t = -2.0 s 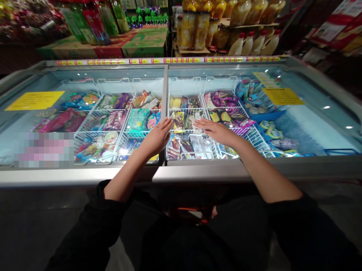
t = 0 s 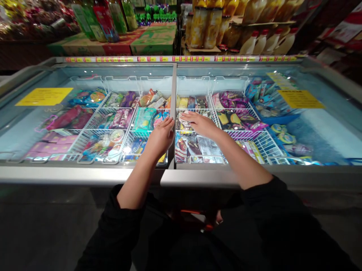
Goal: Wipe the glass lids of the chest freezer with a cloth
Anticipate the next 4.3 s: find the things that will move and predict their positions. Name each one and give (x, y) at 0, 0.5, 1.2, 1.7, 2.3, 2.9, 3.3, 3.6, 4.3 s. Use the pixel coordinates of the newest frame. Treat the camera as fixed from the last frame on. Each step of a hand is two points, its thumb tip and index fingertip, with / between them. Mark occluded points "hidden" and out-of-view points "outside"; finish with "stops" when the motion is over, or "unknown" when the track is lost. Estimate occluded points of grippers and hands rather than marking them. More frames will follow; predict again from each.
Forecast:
small white cloth: (183, 117) (188, 125) (191, 122) (188, 133) (186, 136) (186, 144) (179, 138) (185, 137) (189, 145)
left hand: (170, 131)/(178, 120) (168, 134)/(177, 122) (168, 132)/(178, 121) (166, 138)/(176, 126) (166, 152)/(176, 137) stops
right hand: (192, 123)/(177, 117) (198, 131)/(181, 128) (199, 130)/(184, 125) (198, 140)/(181, 137) (199, 146)/(180, 142) (199, 152)/(181, 149) (189, 148)/(171, 143) (195, 149)/(177, 145) (202, 154)/(182, 151)

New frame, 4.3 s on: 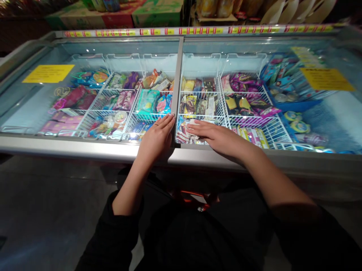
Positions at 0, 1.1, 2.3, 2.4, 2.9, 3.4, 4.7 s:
small white cloth: (191, 126) (201, 137) (235, 146) (234, 146) (221, 157) (183, 152) (157, 150)
left hand: (167, 133)/(179, 119) (166, 133)/(178, 120) (166, 133)/(179, 118) (166, 133)/(178, 118) (166, 133)/(179, 119) (161, 135)/(173, 120) (145, 139)/(160, 125)
right hand: (203, 136)/(183, 132) (216, 146)/(196, 143) (255, 153)/(228, 147) (255, 155)/(231, 144) (234, 166)/(218, 158) (195, 160)/(177, 155) (164, 163)/(146, 147)

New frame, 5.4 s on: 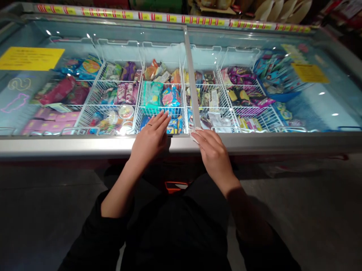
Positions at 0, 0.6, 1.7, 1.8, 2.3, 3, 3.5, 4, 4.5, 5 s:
small white cloth: (194, 136) (192, 132) (182, 118) (187, 113) (185, 112) (192, 104) (191, 97) (186, 108) (189, 102) (188, 97)
left hand: (164, 132)/(174, 117) (165, 132)/(175, 117) (166, 132)/(175, 118) (166, 133)/(174, 119) (165, 133)/(173, 118) (164, 133)/(174, 119) (164, 132)/(174, 119) (164, 132)/(174, 118) (166, 129)/(174, 119) (171, 98)/(176, 87)
right hand: (200, 142)/(187, 132) (195, 132)/(184, 130) (187, 121)/(177, 120) (190, 114)/(180, 112) (189, 114)/(179, 113) (195, 105)/(187, 103) (192, 99)/(184, 98) (189, 117)/(178, 107) (192, 111)/(181, 101) (190, 104)/(181, 96)

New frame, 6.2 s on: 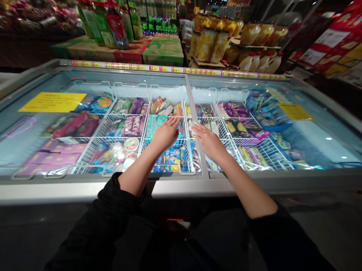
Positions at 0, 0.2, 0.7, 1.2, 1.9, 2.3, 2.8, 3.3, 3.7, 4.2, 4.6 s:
small white cloth: (193, 129) (190, 129) (190, 126) (190, 123) (188, 116) (190, 122) (189, 117) (187, 114) (191, 111) (192, 108) (187, 106)
left hand: (177, 130)/(180, 120) (178, 129)/(181, 119) (178, 130)/(182, 121) (178, 130)/(180, 121) (178, 130)/(180, 121) (177, 130)/(180, 121) (178, 130)/(180, 121) (178, 130)/(180, 121) (178, 131)/(181, 121) (178, 131)/(181, 121) (180, 120)/(182, 116)
right hand: (196, 135)/(187, 127) (192, 134)/(183, 127) (191, 132)/(182, 126) (191, 129)/(183, 123) (189, 121)/(181, 115) (192, 126)/(186, 119) (190, 121)/(185, 115) (188, 119)/(183, 113) (191, 115)/(188, 110) (191, 114)/(187, 109) (188, 110)/(184, 104)

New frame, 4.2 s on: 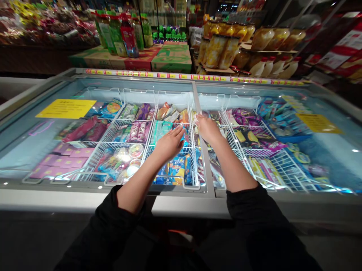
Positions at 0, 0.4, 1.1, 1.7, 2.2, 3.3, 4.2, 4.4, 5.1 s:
small white cloth: (198, 116) (193, 114) (197, 114) (193, 113) (193, 110) (194, 110) (193, 102) stops
left hand: (182, 140)/(186, 130) (186, 129)/(188, 125) (181, 123)/(185, 115) stops
right hand: (197, 122)/(193, 117) (194, 118)/(190, 111) (198, 118)/(193, 113) (193, 116)/(189, 111) (195, 115)/(190, 110) (195, 115)/(190, 110) (192, 104)/(189, 100) stops

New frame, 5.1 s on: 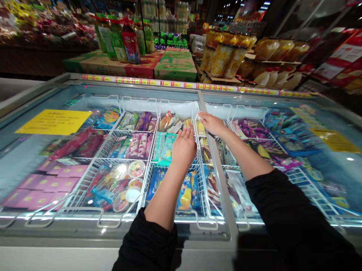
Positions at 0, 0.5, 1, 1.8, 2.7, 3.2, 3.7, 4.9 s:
small white cloth: (200, 115) (200, 116) (200, 114) (200, 113) (200, 106) (198, 103) (197, 100) (197, 96)
left hand: (192, 141)/(193, 130) (190, 140)/(193, 130) (190, 136)/(191, 126) (191, 118)/(191, 112) stops
right hand: (200, 119)/(195, 114) (201, 119)/(196, 114) (200, 117)/(196, 112) (200, 117)/(195, 112) (199, 109)/(195, 106) (199, 106)/(195, 103) (198, 103)/(193, 100) (198, 97)/(195, 96)

